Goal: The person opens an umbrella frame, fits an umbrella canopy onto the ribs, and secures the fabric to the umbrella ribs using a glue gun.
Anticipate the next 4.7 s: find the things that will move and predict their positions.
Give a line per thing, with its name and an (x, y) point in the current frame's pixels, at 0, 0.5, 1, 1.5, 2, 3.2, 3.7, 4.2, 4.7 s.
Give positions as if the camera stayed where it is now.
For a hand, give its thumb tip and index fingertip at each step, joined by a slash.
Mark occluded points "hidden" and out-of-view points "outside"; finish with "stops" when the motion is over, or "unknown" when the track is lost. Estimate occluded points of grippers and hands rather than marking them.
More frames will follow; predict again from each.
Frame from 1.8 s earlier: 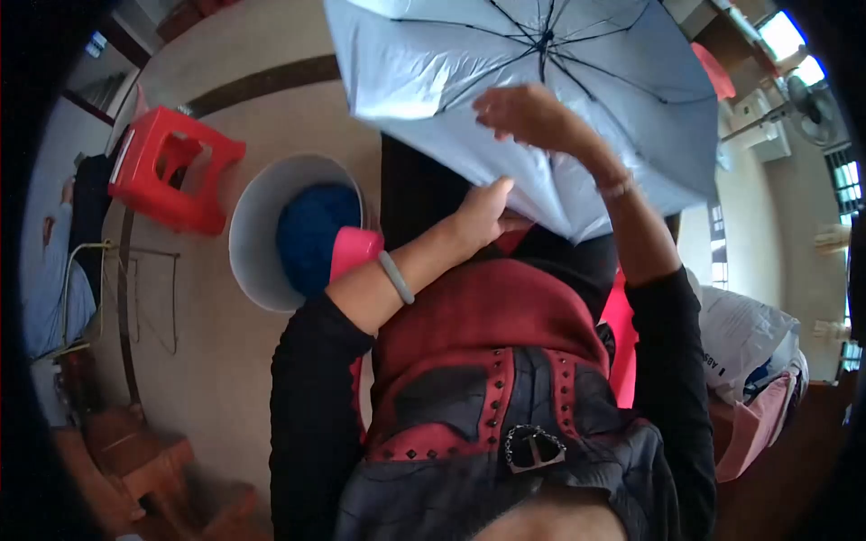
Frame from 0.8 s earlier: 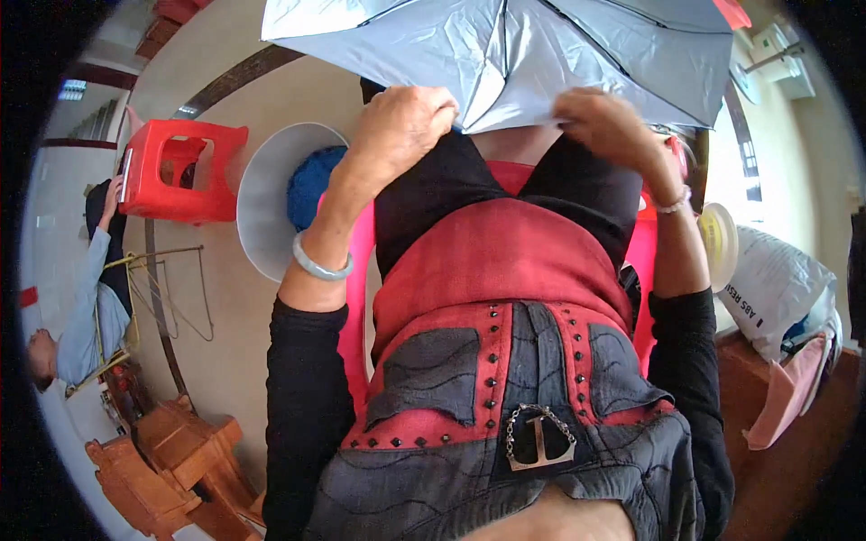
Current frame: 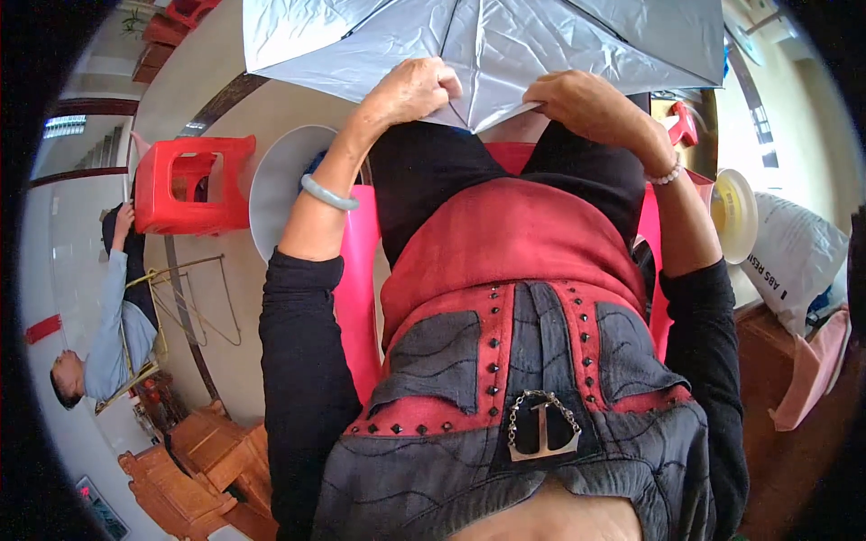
open umbrella with silver lining: (484, 47) (480, 30) (490, 22) outside outside outside outside outside (521, 9)
left hand: (441, 91)/(448, 87) (469, 106)/(460, 100) (469, 115)/(467, 103) (432, 118)/(439, 110) (436, 98)/(436, 97) (450, 97)/(451, 90) (488, 112)/(491, 102) (446, 133)/(464, 118) (464, 90)/(449, 75)
right hand: (542, 107)/(536, 102) (518, 113)/(516, 108) (520, 111)/(519, 104) (674, 85)/(675, 84) (669, 92)/(663, 86) (664, 98)/(662, 92) (600, 136)/(595, 121) (696, 84)/(699, 74) (649, 136)/(642, 129)

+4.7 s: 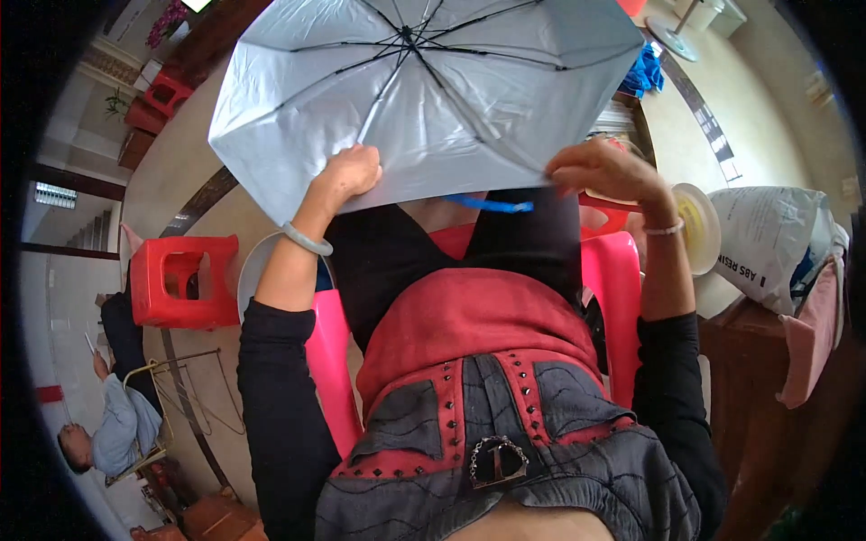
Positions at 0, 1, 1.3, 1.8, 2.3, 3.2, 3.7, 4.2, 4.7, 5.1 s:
open umbrella with silver lining: (413, 88) (440, 123) (441, 155) (438, 104) (428, 87) (473, 71) (497, 79) (504, 97) (504, 113) (472, 97)
left hand: (386, 179)/(373, 167) (367, 186)/(358, 181) (431, 230)/(435, 218) (366, 217)/(366, 211) (295, 185)/(294, 173) (343, 204)/(344, 193) (493, 209)/(492, 189) (470, 203)/(461, 202) (481, 170)/(466, 170) (475, 166)/(468, 173)
right hand: (559, 179)/(555, 174) (568, 173)/(555, 162) (497, 227)/(473, 206) (528, 171)/(532, 170) (559, 175)/(563, 167) (627, 155)/(626, 144) (574, 218)/(563, 196) (671, 146)/(671, 138) (636, 176)/(639, 176) (674, 152)/(673, 158)

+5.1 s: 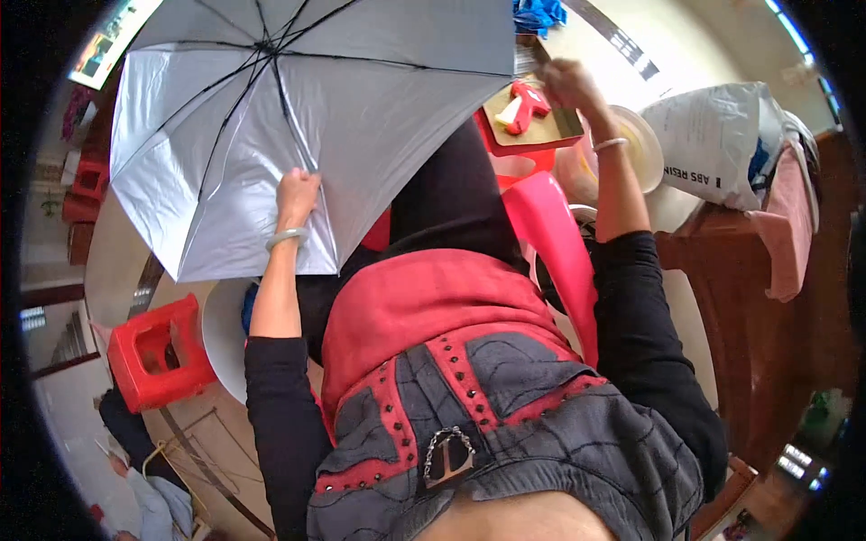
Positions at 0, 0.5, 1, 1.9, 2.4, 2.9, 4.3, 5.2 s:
open umbrella with silver lining: (291, 108) (299, 96) (300, 95) (306, 133) (325, 169) (328, 173) (321, 169) (306, 120)
red glue gun (tagging gun): (524, 105) (513, 110) (520, 108) (441, 39) (375, 141) (369, 157) stops
left hand: (315, 174)/(313, 183) (312, 179)/(308, 187) (313, 178)/(304, 185) (318, 180)/(317, 184) (316, 174)/(316, 180) (319, 181)/(320, 180) (324, 179)/(329, 183) (328, 177)/(336, 181)
right hand: (540, 73)/(543, 81) (517, 104)/(542, 96) (518, 112)/(539, 94) (397, 49)/(388, 57) (334, 167)/(336, 171) (329, 187)/(330, 188) (336, 172)/(336, 184) (341, 173)/(343, 178)

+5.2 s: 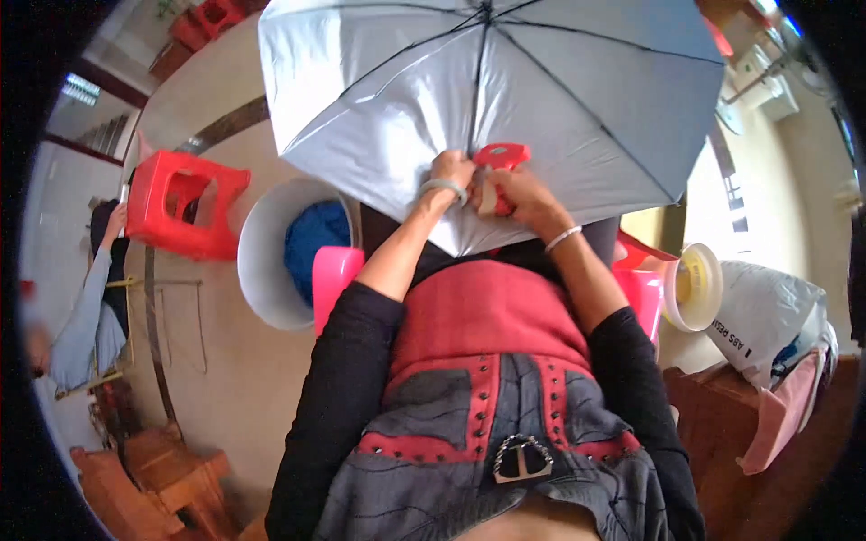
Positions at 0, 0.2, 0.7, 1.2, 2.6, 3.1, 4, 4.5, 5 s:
open umbrella with silver lining: (484, 101) (475, 76) (491, 68) (485, 104) (482, 139) (479, 133) (472, 133) (472, 133) (480, 110)
red glue gun (tagging gun): (499, 169) (510, 137) (527, 135) (533, 154) (510, 166) (511, 166) (508, 163) (505, 163) (500, 158)
left hand: (471, 161)/(474, 168) (445, 163)/(440, 168) (423, 120)/(415, 118) (475, 144)/(471, 145) (475, 151)/(479, 160) (475, 150)/(478, 160) (472, 149)/(473, 158) (472, 152)/(473, 165) (464, 146)/(464, 149)
right hand: (493, 168)/(493, 174) (518, 167)/(522, 166) (518, 152)/(524, 152) (518, 155)/(516, 159) (502, 159)/(489, 162) (501, 159)/(488, 164) (498, 157)/(487, 162) (490, 159)/(480, 169) (488, 160)/(487, 172)

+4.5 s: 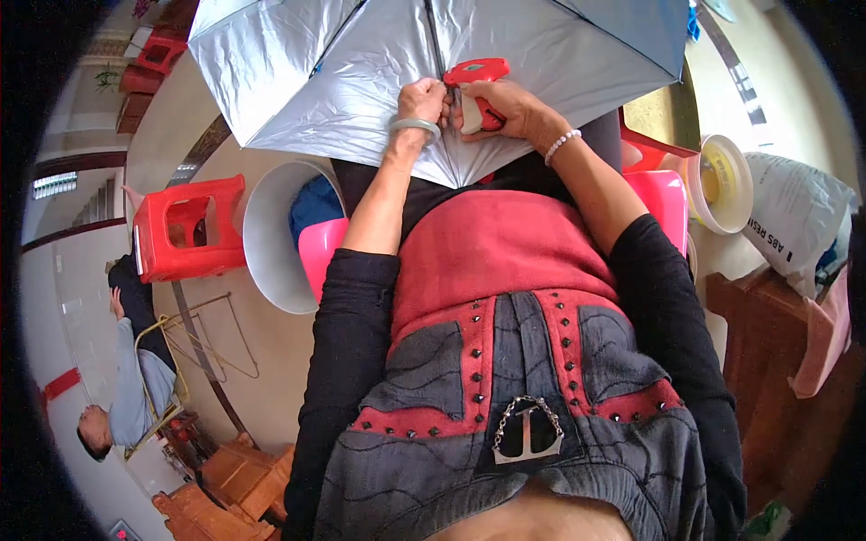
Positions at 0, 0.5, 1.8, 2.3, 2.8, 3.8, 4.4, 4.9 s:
open umbrella with silver lining: (436, 65) (438, 40) (452, 36) (452, 61) (453, 64) (446, 69) (441, 73) (438, 76)
red glue gun (tagging gun): (478, 85) (471, 81) (506, 61) (479, 76) (472, 92) (474, 99) stops
left hand: (442, 84)/(447, 96) (433, 80)/(435, 83) (441, 80)/(435, 81) (426, 89)/(428, 85) (427, 91)/(430, 86) (431, 93)/(440, 104) stops
right hand: (459, 85)/(453, 98) (458, 87)/(462, 100) (494, 67)/(495, 75) (463, 85)/(464, 86) (454, 100)/(453, 104) (461, 93)/(450, 101) stops

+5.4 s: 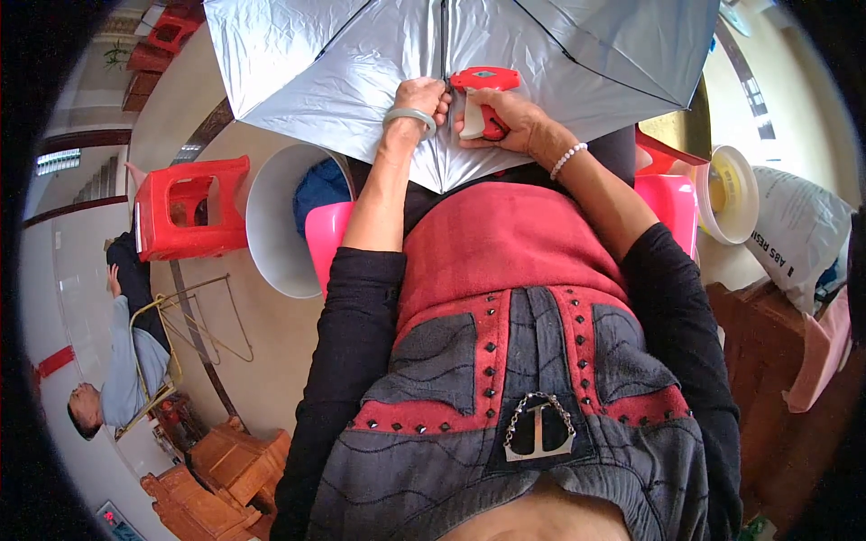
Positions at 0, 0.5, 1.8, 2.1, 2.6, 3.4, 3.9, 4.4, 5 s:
open umbrella with silver lining: (455, 68) (460, 42) (448, 30) (456, 52) (456, 55) (454, 57) (452, 59) (446, 58) (445, 47)
red glue gun (tagging gun): (484, 93) (484, 87) (530, 67) (497, 73) (488, 82) stops
right hand: (470, 91)/(459, 99) (466, 89)/(463, 99) (515, 71)/(514, 75) (481, 81)/(481, 83) (471, 87)/(469, 90) (483, 80)/(471, 88) (480, 84)/(469, 91) (478, 83)/(468, 91) (471, 88)/(469, 97)

